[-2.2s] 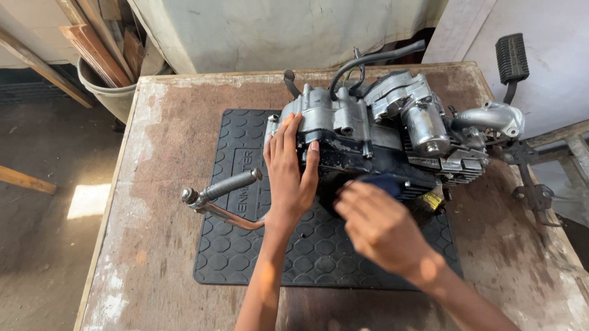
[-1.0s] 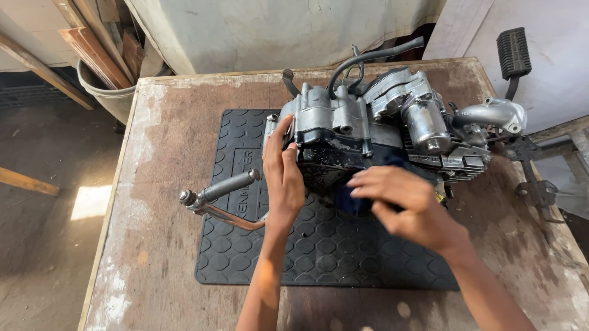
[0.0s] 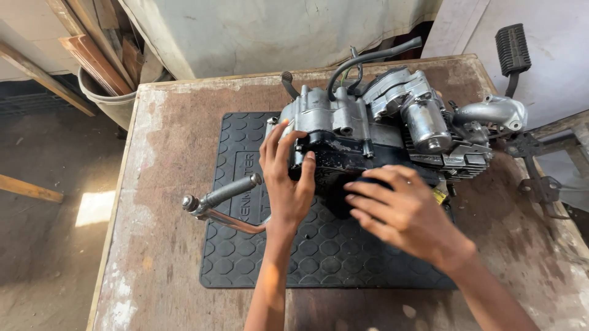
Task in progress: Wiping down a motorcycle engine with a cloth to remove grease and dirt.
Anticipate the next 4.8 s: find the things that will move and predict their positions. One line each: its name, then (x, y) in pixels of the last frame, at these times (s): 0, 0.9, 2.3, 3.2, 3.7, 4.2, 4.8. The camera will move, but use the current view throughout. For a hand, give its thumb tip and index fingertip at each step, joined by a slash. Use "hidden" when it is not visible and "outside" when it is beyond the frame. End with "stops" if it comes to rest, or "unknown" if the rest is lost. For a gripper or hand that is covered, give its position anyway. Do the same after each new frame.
dark blue cloth: (361, 190) (357, 180) (356, 185) (353, 190) (356, 186) (361, 187) (380, 173)
left hand: (312, 152)/(307, 133) (319, 159)/(308, 132) (319, 159)/(305, 131) (319, 154)/(307, 130) (320, 155)/(307, 129) (320, 154)/(307, 129) (324, 165)/(309, 136)
right hand: (354, 209)/(352, 202) (342, 218)/(338, 208) (340, 222)/(341, 210) (365, 198)/(368, 188) (369, 191)/(372, 179) (374, 188)/(373, 182) (354, 203)/(351, 196)

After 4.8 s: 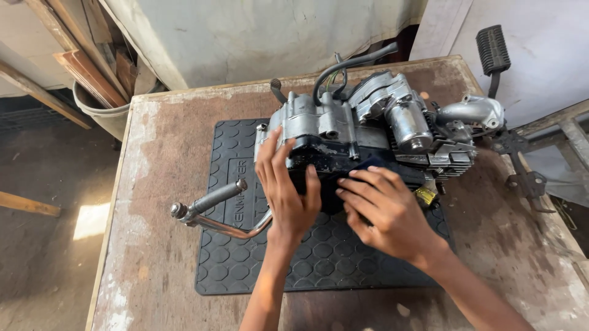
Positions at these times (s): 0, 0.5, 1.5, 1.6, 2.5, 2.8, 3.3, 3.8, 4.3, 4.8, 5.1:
dark blue cloth: (368, 171) (338, 185) (354, 179) (331, 187) (367, 173) (347, 181) (344, 185) (347, 186) (342, 194) (339, 193) (366, 173)
left hand: (312, 166)/(296, 137) (349, 245)/(332, 202) (348, 233)/(348, 189) (345, 243)/(331, 202) (363, 213)/(377, 180) (360, 235)/(342, 195) (362, 243)/(343, 200) (369, 248)/(347, 202) (355, 244)/(341, 209) (354, 245)/(337, 209) (353, 220)/(360, 183)
right hand: (343, 201)/(341, 195) (418, 156)/(408, 148) (386, 145)/(381, 146) (385, 145)/(383, 148) (381, 147)/(382, 147) (380, 154)/(386, 146) (383, 152)/(384, 150) (384, 154)/(387, 154) (383, 159)/(389, 163) (388, 157)/(390, 162) (391, 157)/(392, 160)

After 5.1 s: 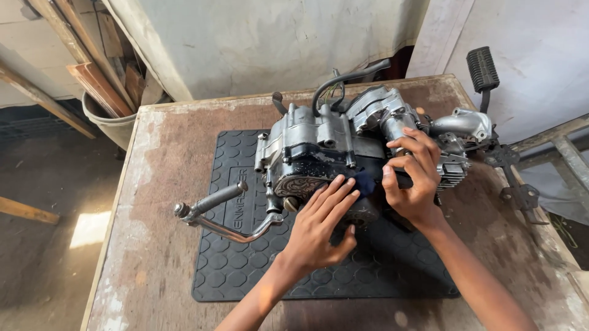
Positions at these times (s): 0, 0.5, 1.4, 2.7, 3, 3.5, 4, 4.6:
dark blue cloth: (363, 183) (360, 182) (331, 202) (352, 184) (344, 192) (353, 183) (341, 189) (342, 198)
left hand: (350, 228)/(357, 191) (349, 231)/(355, 191) (346, 249)/(329, 214) (345, 235)/(346, 191) (332, 242)/(336, 202) (349, 238)/(347, 193) (356, 236)/(342, 193) (356, 257)/(336, 211)

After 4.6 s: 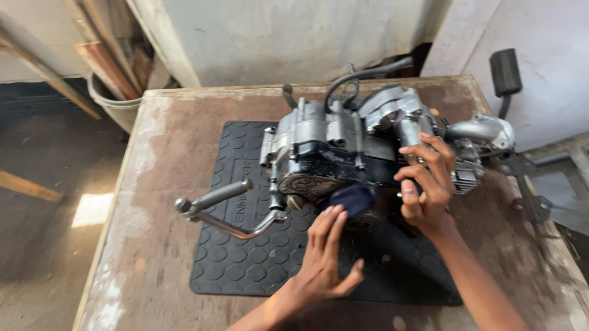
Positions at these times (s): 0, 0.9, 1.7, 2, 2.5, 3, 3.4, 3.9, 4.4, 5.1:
dark blue cloth: (351, 200) (368, 181) (345, 200) (375, 189) (375, 183) (368, 191) (353, 200) (354, 202) (354, 200) (359, 203)
left hand: (362, 262)/(344, 214) (374, 242)/(378, 193) (343, 270)/(346, 224) (352, 237)/(377, 202) (361, 238)/(381, 197) (355, 244)/(368, 205) (355, 253)/(355, 221) (359, 244)/(349, 217) (355, 240)/(347, 216) (344, 240)/(339, 199)

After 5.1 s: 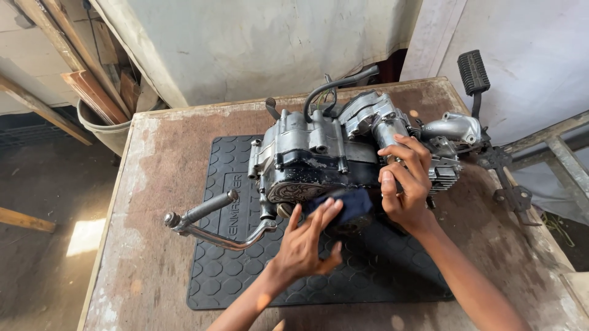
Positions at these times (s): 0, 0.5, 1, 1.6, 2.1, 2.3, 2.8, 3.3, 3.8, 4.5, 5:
dark blue cloth: (348, 205) (343, 204) (339, 206) (339, 199) (341, 196) (353, 185) (351, 178) (354, 181) (359, 186) (355, 193) (354, 191)
left hand: (337, 242)/(328, 203) (338, 244)/(319, 212) (330, 246)/(318, 207) (330, 238)/(316, 202) (334, 236)/(324, 199) (349, 231)/(341, 187) (351, 224)/(340, 182) (352, 217)/(351, 184) (358, 225)/(356, 189) (358, 218)/(364, 186) (355, 217)/(361, 182)
right hand: (384, 174)/(382, 183) (386, 174)/(383, 183) (393, 173)/(387, 186) stops

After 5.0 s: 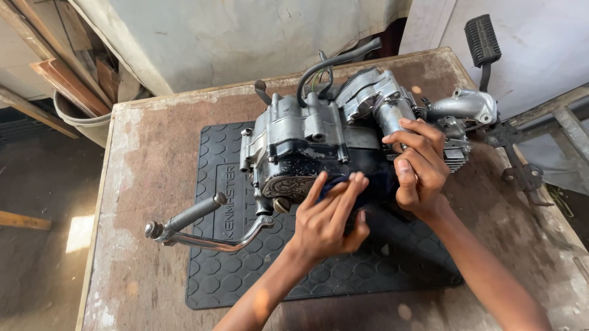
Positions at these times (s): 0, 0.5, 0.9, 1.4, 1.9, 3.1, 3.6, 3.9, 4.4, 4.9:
dark blue cloth: (357, 182) (355, 170) (376, 160) (379, 164) (381, 176) (372, 188) (365, 192) (369, 167) (363, 164) (370, 175)
left hand: (359, 211)/(365, 173) (363, 221)/(350, 177) (387, 212)/(377, 162) (402, 228)/(378, 169) (399, 243)/(377, 183) (362, 232)/(365, 192) (370, 243)/(360, 200) (373, 218)/(366, 169) (383, 209)/(360, 164) (370, 220)/(370, 175)
right hand: (401, 161)/(394, 172) (402, 160)/(394, 172) (399, 162)/(392, 171) (410, 174)/(404, 182) (411, 174)/(405, 182) (398, 164)/(398, 174) (389, 166)/(397, 177) (391, 167)/(399, 178) (395, 171)/(395, 175) (395, 173)/(400, 176)

